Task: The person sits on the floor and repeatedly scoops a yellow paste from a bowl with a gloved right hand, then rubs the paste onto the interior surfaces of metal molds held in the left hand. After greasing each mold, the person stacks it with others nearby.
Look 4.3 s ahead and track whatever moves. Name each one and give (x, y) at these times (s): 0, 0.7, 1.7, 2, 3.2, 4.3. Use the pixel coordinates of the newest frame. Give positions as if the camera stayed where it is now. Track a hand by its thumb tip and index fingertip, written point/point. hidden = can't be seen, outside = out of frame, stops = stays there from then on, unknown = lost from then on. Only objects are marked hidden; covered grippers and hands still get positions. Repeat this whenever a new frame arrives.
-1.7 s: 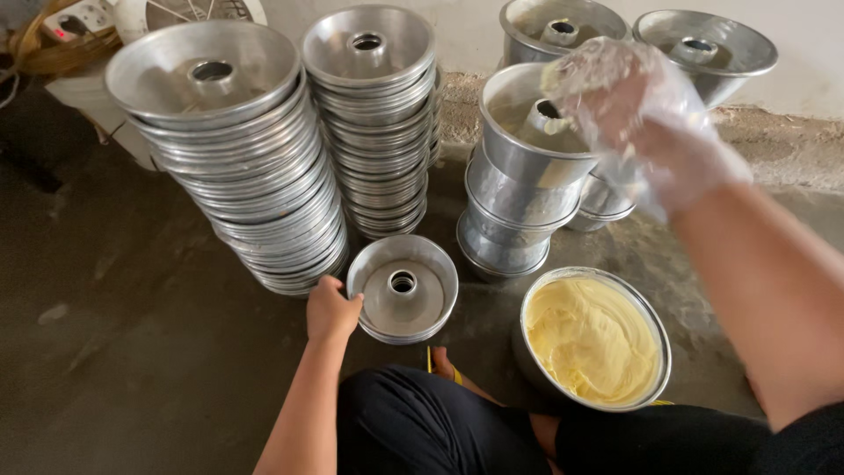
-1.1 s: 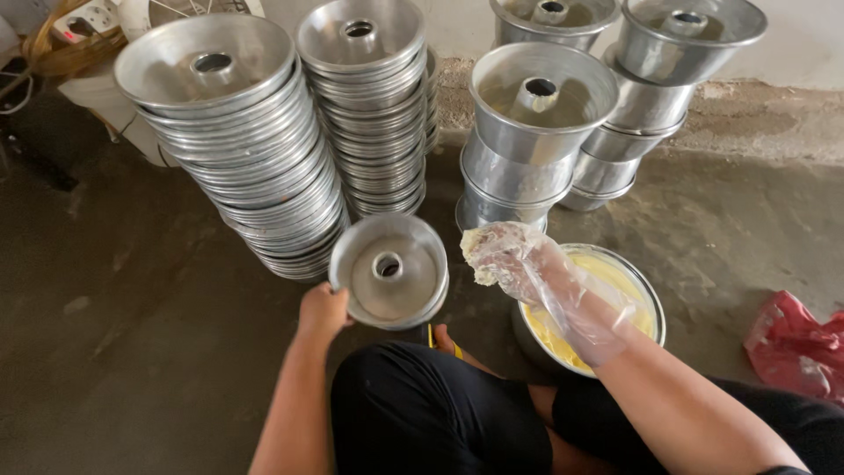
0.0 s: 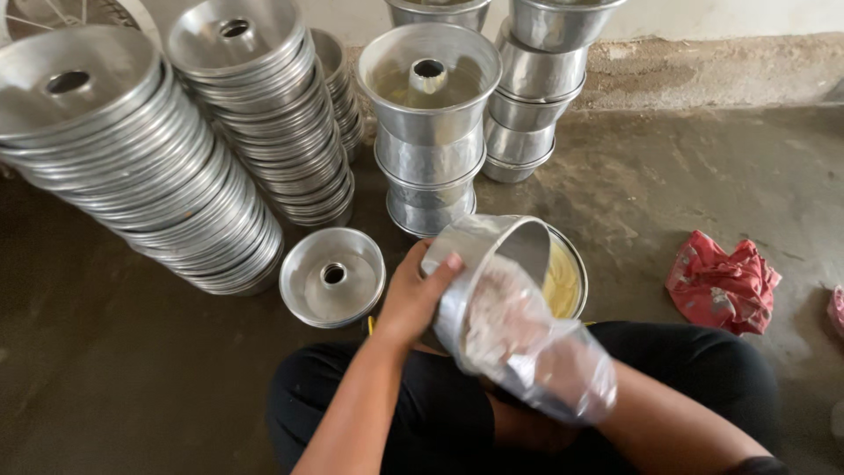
aluminum ring cake mold: (485, 288) (460, 296) (495, 299) (451, 299) (407, 279) (431, 274)
left hand: (455, 263)/(448, 251) (417, 284)/(442, 283) (485, 375)/(477, 312) (429, 307)/(439, 290) (328, 298)/(357, 264) (361, 290)/(395, 264)
right hand: (488, 275)/(464, 262) (469, 297)/(453, 282) (498, 257)/(479, 258) (461, 296)/(442, 286) (534, 267)/(518, 263) (456, 300)/(437, 308)

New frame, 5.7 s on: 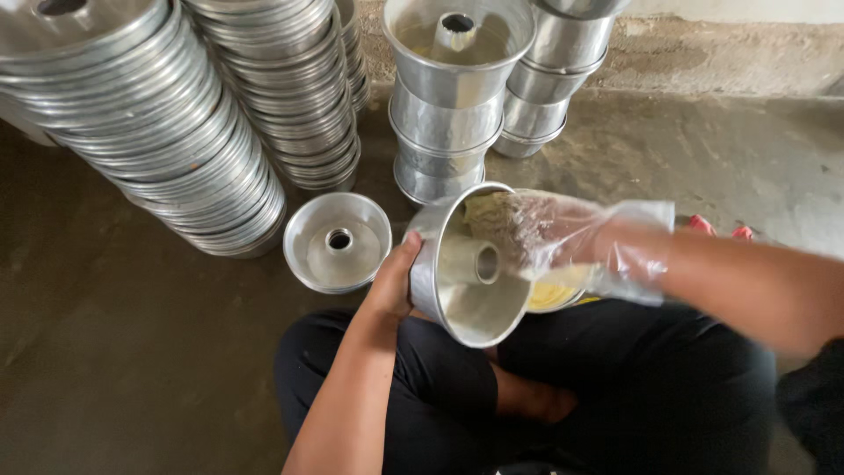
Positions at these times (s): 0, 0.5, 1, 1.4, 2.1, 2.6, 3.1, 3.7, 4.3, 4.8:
aluminum ring cake mold: (471, 264) (431, 222) (445, 215) (460, 253) (446, 241) (482, 314) (457, 248) (519, 258) (578, 204) (604, 183)
left hand: (412, 233)/(442, 235) (428, 255)/(422, 239) (407, 232)/(421, 229) (397, 239)/(429, 228) (353, 236)/(403, 216) (420, 240)/(462, 252) (393, 245)/(421, 232) (499, 322)/(495, 275) (502, 256)/(493, 234) (490, 288)/(499, 268)
right hand: (523, 222)/(501, 216) (486, 246)/(468, 239) (568, 152)/(546, 139) (449, 248)/(435, 235) (438, 316)/(419, 304) (469, 265)/(451, 269) (479, 277)/(471, 283) (529, 222)/(509, 212) (615, 201)/(597, 204) (604, 190)/(603, 189)

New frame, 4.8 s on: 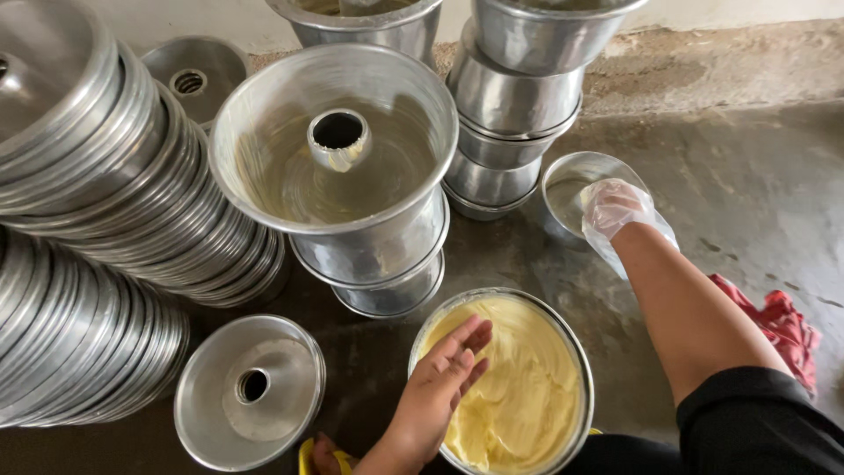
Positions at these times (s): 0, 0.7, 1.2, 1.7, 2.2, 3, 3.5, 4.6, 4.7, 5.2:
aluminum ring cake mold: (591, 198) (593, 193) (594, 179) (584, 172) stops
aluminum ring cake mold: (251, 391) (251, 391) (251, 391) (251, 391) (266, 335) (357, 416) (350, 379) (372, 350) (381, 351) (342, 396)
left hand: (467, 351)/(478, 320) (469, 378)/(482, 348) (480, 354)/(486, 322) (282, 320)/(266, 317) (254, 311)/(237, 315) (275, 292)/(334, 261) (277, 291)/(333, 254) (331, 289)/(351, 273) (334, 288)/(358, 269) (342, 302)/(331, 270)
right hand: (592, 203)/(591, 201) (589, 203)/(590, 195) (578, 178)/(572, 173) (438, 266)/(418, 264) (437, 295)/(415, 290) (478, 319)/(475, 318) (495, 308)/(492, 306) (420, 288)/(414, 290) (454, 266)/(442, 267) (408, 353)/(394, 342)

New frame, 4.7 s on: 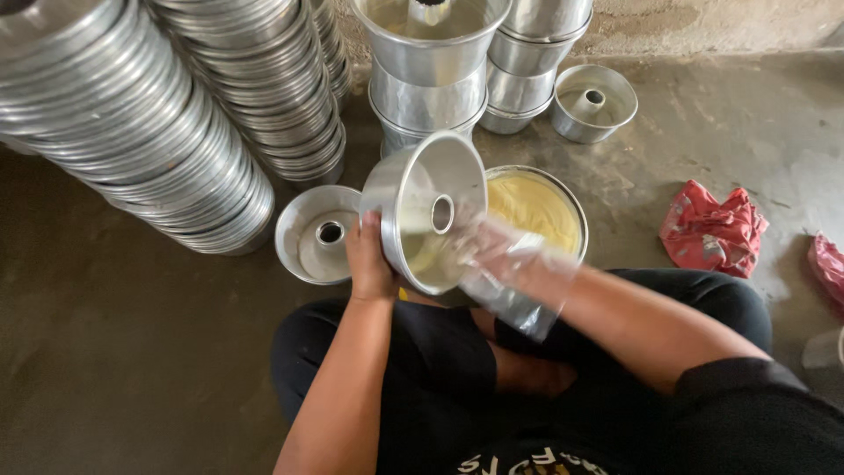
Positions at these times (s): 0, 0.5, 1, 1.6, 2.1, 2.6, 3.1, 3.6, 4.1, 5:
aluminum ring cake mold: (425, 212) (408, 207) (432, 226) (413, 219) (438, 207) (444, 228) (453, 223) (498, 217) (491, 219) (463, 228)
left hand: (366, 216)/(385, 205) (375, 222)/(364, 200) (386, 211)/(398, 198) (388, 211)/(373, 192) (423, 220)/(398, 192) (372, 214)/(407, 196) (393, 210)/(423, 203) (463, 239)/(478, 213) (475, 276)/(479, 243) (407, 214)/(432, 209)
right hand: (470, 206)/(460, 206) (430, 271)/(418, 263) (483, 174)/(464, 195) (437, 279)/(420, 262) (460, 276)/(443, 256) (528, 235)/(489, 204) (470, 245)/(452, 213) (513, 185)/(492, 169) (491, 164)/(475, 175) (477, 196)/(455, 183)

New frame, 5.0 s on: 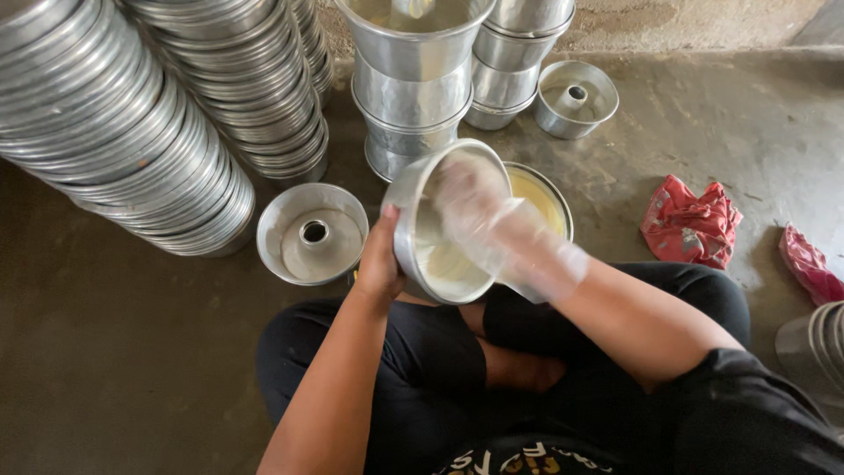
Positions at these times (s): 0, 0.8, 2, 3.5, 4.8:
aluminum ring cake mold: (446, 222) (449, 275) (459, 236) (554, 113) (578, 84)
left hand: (389, 208)/(414, 204) (391, 207)/(431, 213) (428, 245)/(443, 235) (564, 154)/(574, 111) (371, 217)/(382, 202)
right hand: (460, 189)/(437, 177) (450, 226)/(425, 227) (464, 260)/(456, 231) (598, 154)/(597, 152) (617, 108)/(621, 105)

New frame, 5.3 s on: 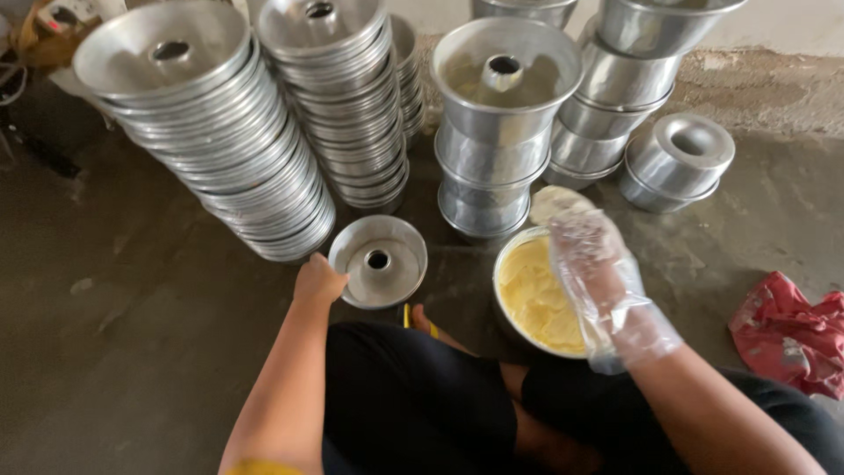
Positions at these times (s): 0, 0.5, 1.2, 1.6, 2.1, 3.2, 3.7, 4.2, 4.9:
aluminum ring cake mold: (377, 261) (393, 247) (459, 228) (465, 237) (491, 245) (487, 266) (487, 272) (499, 254) (464, 257)
left hand: (350, 276)/(321, 264) (354, 265)/(352, 266) (378, 244)/(399, 234) (388, 255)/(407, 231) (454, 284)/(428, 221) (424, 243)/(450, 241) (438, 266)/(459, 256) (469, 275)/(473, 245) (388, 255)/(428, 236)
right hand: (571, 225)/(570, 209) (553, 248)/(546, 243) (528, 305)/(517, 292) (533, 300)/(516, 294) (511, 282)/(508, 265) (539, 269)/(521, 273) (497, 286)/(479, 287) (530, 267)/(514, 269) (476, 340)/(459, 332)

